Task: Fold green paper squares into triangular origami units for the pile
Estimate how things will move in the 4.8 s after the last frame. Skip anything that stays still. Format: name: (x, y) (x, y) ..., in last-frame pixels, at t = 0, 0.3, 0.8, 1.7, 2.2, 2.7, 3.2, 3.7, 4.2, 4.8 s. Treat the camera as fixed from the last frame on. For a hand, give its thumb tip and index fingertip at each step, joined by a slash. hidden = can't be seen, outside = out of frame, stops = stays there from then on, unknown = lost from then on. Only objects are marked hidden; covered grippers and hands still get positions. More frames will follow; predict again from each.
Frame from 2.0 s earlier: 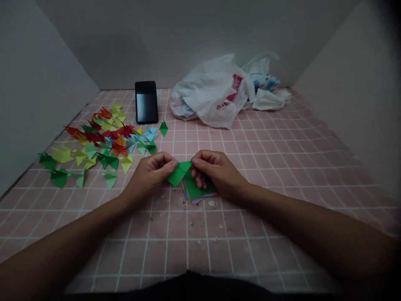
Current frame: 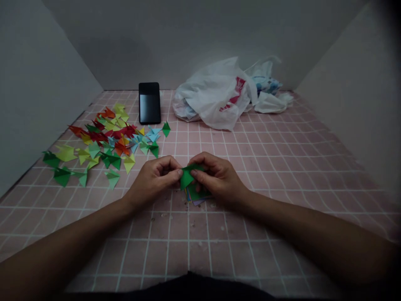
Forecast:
left hand: (184, 171)/(181, 176) (184, 171)/(181, 175) (186, 168)/(178, 178) (188, 170)/(180, 177) (186, 167)/(178, 173) (186, 167)/(177, 173) (185, 168)/(176, 163) (187, 167)/(186, 168) (190, 171)/(189, 175) (190, 174)/(189, 176)
right hand: (190, 174)/(190, 171) (200, 178)/(190, 179) (197, 172)/(194, 171) (195, 175)/(190, 172) (194, 168)/(195, 165) (192, 168)/(194, 167) (192, 170)/(193, 167) (192, 172)/(192, 172) (194, 174)/(195, 176) (193, 174)/(195, 179)

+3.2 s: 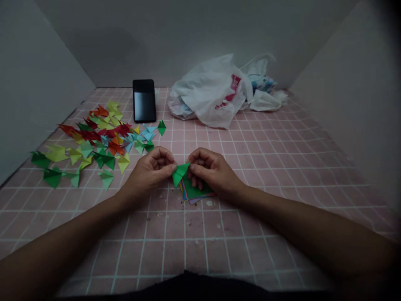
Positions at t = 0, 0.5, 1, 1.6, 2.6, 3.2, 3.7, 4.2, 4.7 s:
left hand: (181, 166)/(172, 162) (183, 165)/(182, 166) (185, 170)/(184, 173) (186, 173)/(184, 174) (182, 168)/(182, 161) (177, 167)/(176, 160) (178, 169)/(175, 167) (178, 167)/(176, 166) (176, 163)/(179, 161)
right hand: (187, 168)/(189, 166) (188, 170)/(188, 171) (190, 173)/(191, 175) (189, 173)/(191, 177) (188, 162)/(194, 172) (187, 167)/(193, 175) (187, 168)/(194, 176) stops

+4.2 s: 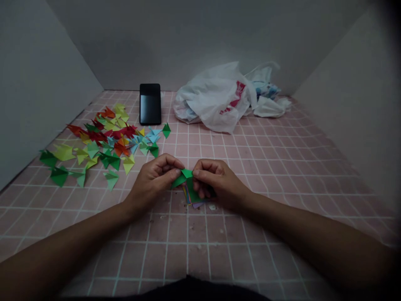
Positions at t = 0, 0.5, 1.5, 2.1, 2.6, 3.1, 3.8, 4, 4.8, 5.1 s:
folded green origami paper: (182, 176) (182, 175) (184, 181) stops
left hand: (183, 170)/(181, 169) (181, 166)/(184, 164) (184, 174)/(181, 168) (183, 172)/(183, 169) (185, 170)/(179, 166) (184, 171)/(182, 165) (189, 172)/(182, 180) (191, 176)/(185, 183) (191, 173)/(181, 180) (186, 175)/(179, 181)
right hand: (190, 174)/(197, 181) (192, 174)/(199, 182) (193, 176)/(190, 177) (196, 179)/(187, 179) (192, 175)/(189, 172) (188, 170)/(194, 181) (189, 168)/(198, 182) (185, 175)/(193, 185) (182, 177)/(192, 185) (185, 173)/(192, 185)

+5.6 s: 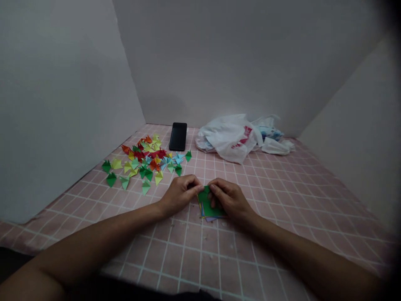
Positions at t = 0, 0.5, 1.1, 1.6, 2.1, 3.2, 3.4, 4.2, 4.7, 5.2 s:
left hand: (205, 187)/(200, 194) (205, 186)/(201, 192) (208, 183)/(199, 189) (209, 183)/(202, 190) (209, 183)/(203, 191) (208, 183)/(203, 191) (208, 183)/(203, 192) (208, 184)/(204, 191) (207, 189)/(201, 192) (210, 198)/(206, 184)
right hand: (209, 185)/(209, 195) (205, 191)/(209, 199) (208, 185)/(209, 195) (210, 185)/(208, 194) (209, 188)/(207, 193) (210, 188)/(209, 193) (210, 187)/(208, 192) (210, 188)/(208, 192) (210, 195)/(210, 195) (214, 198)/(213, 201)

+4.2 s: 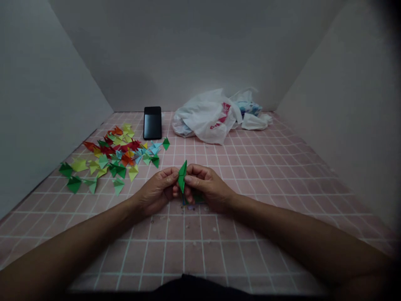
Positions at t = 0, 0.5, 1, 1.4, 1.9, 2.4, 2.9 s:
folded green origami paper: (182, 177) (186, 178) (186, 182) (185, 183) (188, 185) (192, 179) (186, 191)
left hand: (181, 174)/(180, 181) (183, 178)/(177, 183) (187, 188)/(181, 173) (179, 185)/(184, 183) (181, 188)/(179, 195) (185, 188)/(185, 183) (186, 178)/(181, 186)
right hand: (183, 178)/(184, 182) (186, 184)/(187, 184) (191, 186)/(190, 190) (193, 186)/(191, 190) (197, 185)/(189, 184) (199, 179)/(192, 179) (187, 189)/(183, 190)

